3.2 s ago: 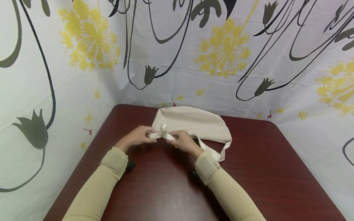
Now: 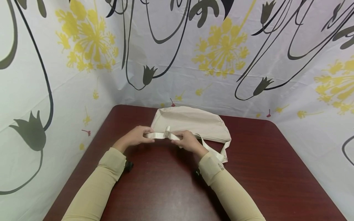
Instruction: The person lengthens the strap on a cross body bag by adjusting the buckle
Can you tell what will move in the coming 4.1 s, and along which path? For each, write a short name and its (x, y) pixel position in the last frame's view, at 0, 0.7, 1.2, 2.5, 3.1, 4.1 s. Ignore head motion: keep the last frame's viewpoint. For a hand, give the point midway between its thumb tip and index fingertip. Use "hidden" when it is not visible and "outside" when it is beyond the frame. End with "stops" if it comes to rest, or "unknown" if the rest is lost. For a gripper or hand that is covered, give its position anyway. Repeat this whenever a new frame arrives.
cream bag strap with buckle: (167, 134) (169, 135) (170, 135) (173, 135) (174, 136) (180, 136)
right hand: (174, 138) (175, 139) (177, 139) (180, 140) (181, 140) (186, 140)

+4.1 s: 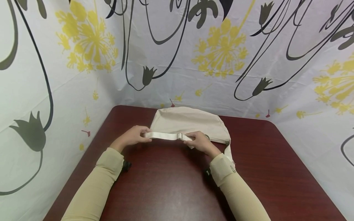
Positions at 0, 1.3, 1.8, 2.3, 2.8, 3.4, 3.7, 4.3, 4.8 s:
cream bag strap with buckle: (179, 136) (175, 143) stops
left hand: (155, 138) (178, 145) (177, 143) stops
right hand: (186, 141) (181, 146) (184, 145) (183, 146) (182, 146) (180, 145) (179, 149) stops

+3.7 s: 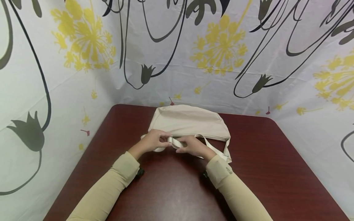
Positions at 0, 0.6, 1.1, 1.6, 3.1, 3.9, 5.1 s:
right hand: (178, 147) (178, 148) (177, 148) (179, 144) (173, 140) (173, 139) (177, 141)

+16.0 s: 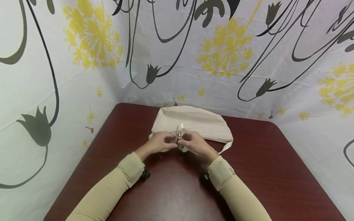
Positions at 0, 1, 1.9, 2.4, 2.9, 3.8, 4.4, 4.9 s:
cream bag strap with buckle: (179, 135) (181, 136) (183, 136) (184, 136) stops
right hand: (181, 141) (183, 142) (186, 142) (188, 142) (189, 143) (190, 143) stops

